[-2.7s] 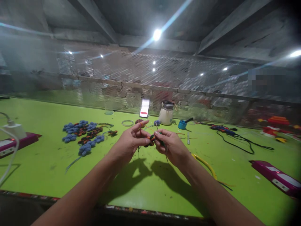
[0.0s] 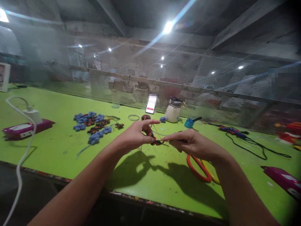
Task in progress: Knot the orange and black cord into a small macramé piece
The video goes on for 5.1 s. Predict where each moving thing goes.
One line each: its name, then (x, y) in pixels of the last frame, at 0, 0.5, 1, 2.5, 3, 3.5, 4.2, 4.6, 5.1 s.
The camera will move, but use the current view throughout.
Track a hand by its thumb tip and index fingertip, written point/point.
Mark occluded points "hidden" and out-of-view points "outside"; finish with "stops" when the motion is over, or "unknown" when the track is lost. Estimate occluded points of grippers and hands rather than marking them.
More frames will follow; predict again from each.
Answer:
small orange and black knotted piece: (155, 141) (154, 142) (154, 145) (151, 129) (154, 132) (152, 130) (150, 138) (152, 139) (153, 141)
green-handled crochet hook: (170, 141) (170, 141) (170, 145) (169, 133) (166, 134) (165, 134) (166, 138) (171, 139) (176, 140)
left hand: (156, 141)/(161, 123) (157, 143)/(161, 124) (156, 144)/(160, 127) (154, 126)/(150, 111) (156, 130)/(159, 119) (158, 132)/(156, 114) (154, 142)/(161, 122) (153, 144)/(164, 123) (155, 145)/(166, 124)
right hand: (173, 144)/(161, 141) (172, 145)/(160, 142) (171, 147)/(160, 145) (168, 134)/(161, 129) (165, 135)/(158, 130) (163, 135)/(158, 134) (164, 140)/(159, 139) (171, 141)/(165, 141) (176, 144)/(169, 142)

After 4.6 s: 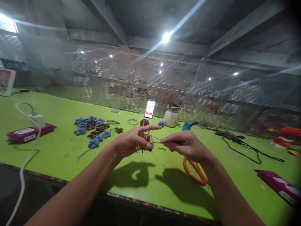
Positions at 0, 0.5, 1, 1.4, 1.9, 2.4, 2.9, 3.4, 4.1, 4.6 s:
small orange and black knotted piece: (149, 143) (150, 144) (151, 141) (152, 137) (152, 136) (151, 138) (149, 134) (148, 137) (147, 137) (148, 135)
green-handled crochet hook: (167, 143) (171, 144) (164, 141) (162, 138) (162, 138) (161, 139) (158, 139) (161, 137) (162, 140) (158, 139)
left hand: (150, 148)/(160, 127) (151, 148)/(162, 129) (156, 146)/(160, 126) (157, 139)/(157, 121) (155, 139)/(156, 121) (157, 136)/(156, 121) (155, 134)/(157, 119) (153, 137)/(155, 121) (150, 138)/(156, 128) (153, 138)/(158, 124)
right hand: (167, 145)/(161, 144) (171, 147)/(165, 145) (161, 141)/(155, 136) (160, 138)/(154, 132) (160, 138)/(154, 132) (159, 138)/(153, 132) (156, 134)/(154, 134) (160, 139)/(156, 136) (162, 141)/(158, 140) (157, 138)/(155, 139)

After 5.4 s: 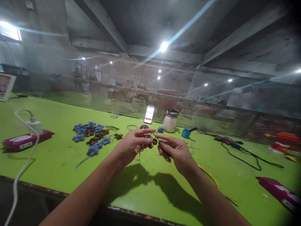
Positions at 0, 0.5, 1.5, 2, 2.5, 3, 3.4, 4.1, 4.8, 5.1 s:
small orange and black knotted piece: (151, 143) (148, 146) (148, 147) (148, 142) (148, 143) (148, 147) (148, 147) (147, 147) (153, 144) (149, 144)
left hand: (155, 141)/(156, 131) (154, 145)/(156, 135) (151, 145)/(149, 142) (157, 143)/(152, 118) (152, 140)/(148, 123) (154, 144)/(147, 121) (155, 145)/(150, 122) (151, 144)/(154, 127) (159, 141)/(154, 118) (153, 140)/(152, 120)
right hand: (160, 143)/(155, 135) (159, 146)/(157, 145) (162, 147)/(159, 147) (159, 142)/(157, 141) (163, 145)/(159, 143) (162, 146)/(159, 147) (160, 146)/(157, 146) (164, 148)/(161, 148) (162, 140)/(160, 141) (162, 142)/(160, 142)

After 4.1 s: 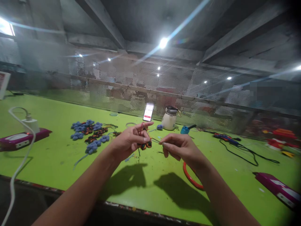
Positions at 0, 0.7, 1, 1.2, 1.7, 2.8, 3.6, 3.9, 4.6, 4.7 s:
small orange and black knotted piece: (146, 144) (152, 141) (148, 141) (145, 139) (146, 140) (152, 146) (153, 144) (153, 141) stops
left hand: (150, 141)/(153, 124) (158, 138)/(153, 115) (152, 137)/(152, 118) (150, 135)/(151, 116) (150, 137)/(155, 123) (155, 149)/(154, 122) (157, 146)/(155, 126) (155, 144)/(157, 130) (157, 143)/(158, 126) (157, 142)/(159, 127)
right hand: (163, 145)/(160, 145) (161, 137)/(159, 139) (162, 139)/(159, 140) (162, 140)/(159, 140) (162, 142)/(159, 142) (160, 142)/(154, 136) (161, 138)/(155, 133) (163, 138)/(157, 132) (163, 140)/(156, 134) (163, 140)/(156, 134)

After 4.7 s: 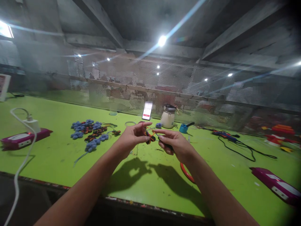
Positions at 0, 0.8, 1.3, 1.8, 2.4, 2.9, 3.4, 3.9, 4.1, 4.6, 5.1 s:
small orange and black knotted piece: (150, 139) (149, 139) (148, 141) (148, 139) (149, 141) (151, 145) (151, 148) (153, 144) stops
green-handled crochet hook: (161, 141) (161, 137) (161, 139) (161, 140) (160, 140) (163, 142) (162, 145) (165, 144) (165, 145) (166, 145) (169, 147)
left hand: (152, 139)/(155, 124) (151, 137)/(154, 122) (150, 142)/(152, 122) (150, 140)/(151, 122) (151, 141)/(151, 123) (154, 145)/(154, 130) (154, 148)/(154, 131) (155, 145)/(155, 132) (155, 144)/(155, 133) stops
right hand: (159, 137)/(153, 131) (161, 138)/(152, 132) (160, 138)/(152, 133) (160, 137)/(152, 132) (159, 137)/(152, 133) (161, 140)/(154, 139) (159, 143)/(153, 140) (164, 143)/(157, 140) (164, 144)/(157, 142) (166, 146)/(159, 142) (171, 151)/(160, 144)

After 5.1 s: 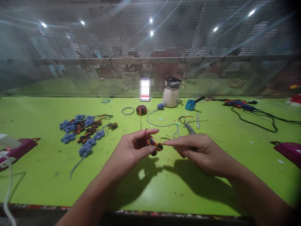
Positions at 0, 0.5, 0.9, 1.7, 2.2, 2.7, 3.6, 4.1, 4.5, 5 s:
small orange and black knotted piece: (155, 148) (155, 148) (155, 148) (156, 141) (158, 145) (150, 143) (152, 146) (148, 143) (152, 141) (155, 144)
green-handled crochet hook: (177, 146) (176, 146) (176, 147) (171, 144) (166, 148) (170, 147) (169, 149) (166, 151) (166, 150) (168, 147)
left hand: (159, 149)/(159, 131) (159, 147)/(159, 131) (158, 147)/(158, 131) (154, 144)/(164, 131) (160, 144)/(156, 123) (157, 144)/(158, 129) (159, 146)/(161, 133) (155, 144)/(161, 128) (162, 142)/(161, 128) (160, 143)/(161, 131)
right hand: (180, 149)/(164, 143) (183, 148)/(165, 142) (182, 151)/(162, 144) (173, 148)/(160, 142) (166, 145)/(159, 140) (178, 153)/(158, 144) (167, 149)/(160, 147) (164, 148)/(163, 151) (165, 144)/(163, 148) (165, 145)/(164, 148)

